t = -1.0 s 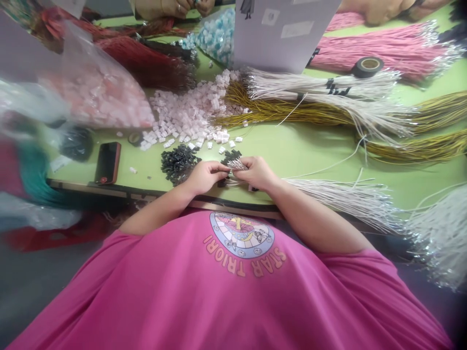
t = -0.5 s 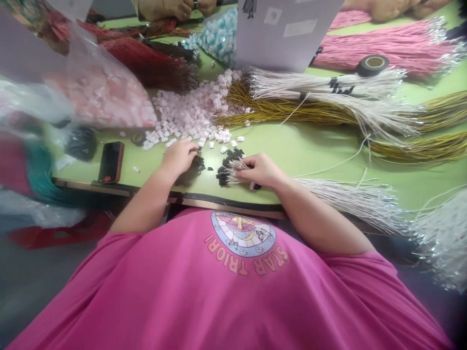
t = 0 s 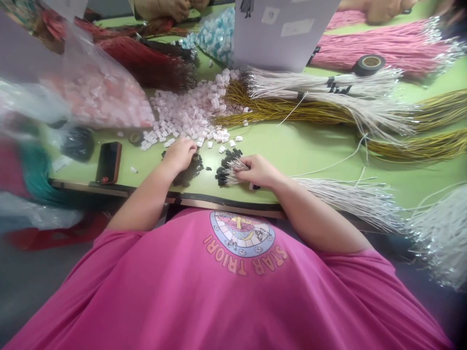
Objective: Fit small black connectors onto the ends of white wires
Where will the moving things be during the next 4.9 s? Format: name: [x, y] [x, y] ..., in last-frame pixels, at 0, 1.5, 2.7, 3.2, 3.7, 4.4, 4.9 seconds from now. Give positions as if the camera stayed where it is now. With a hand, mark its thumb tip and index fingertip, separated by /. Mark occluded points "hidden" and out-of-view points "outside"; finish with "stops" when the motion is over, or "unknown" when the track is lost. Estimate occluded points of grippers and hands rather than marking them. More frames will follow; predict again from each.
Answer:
left hand: [193, 149]/[195, 151] [224, 172]/[226, 168] [229, 178]/[232, 177] [222, 174]/[222, 172] [225, 175]/[225, 173] [227, 176]/[227, 173] [230, 174]/[231, 173]

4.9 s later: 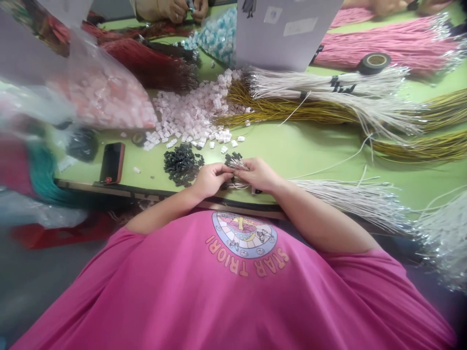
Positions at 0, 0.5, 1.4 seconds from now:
left hand: [233, 175]/[234, 174] [227, 175]/[228, 172] [200, 157]/[203, 154]

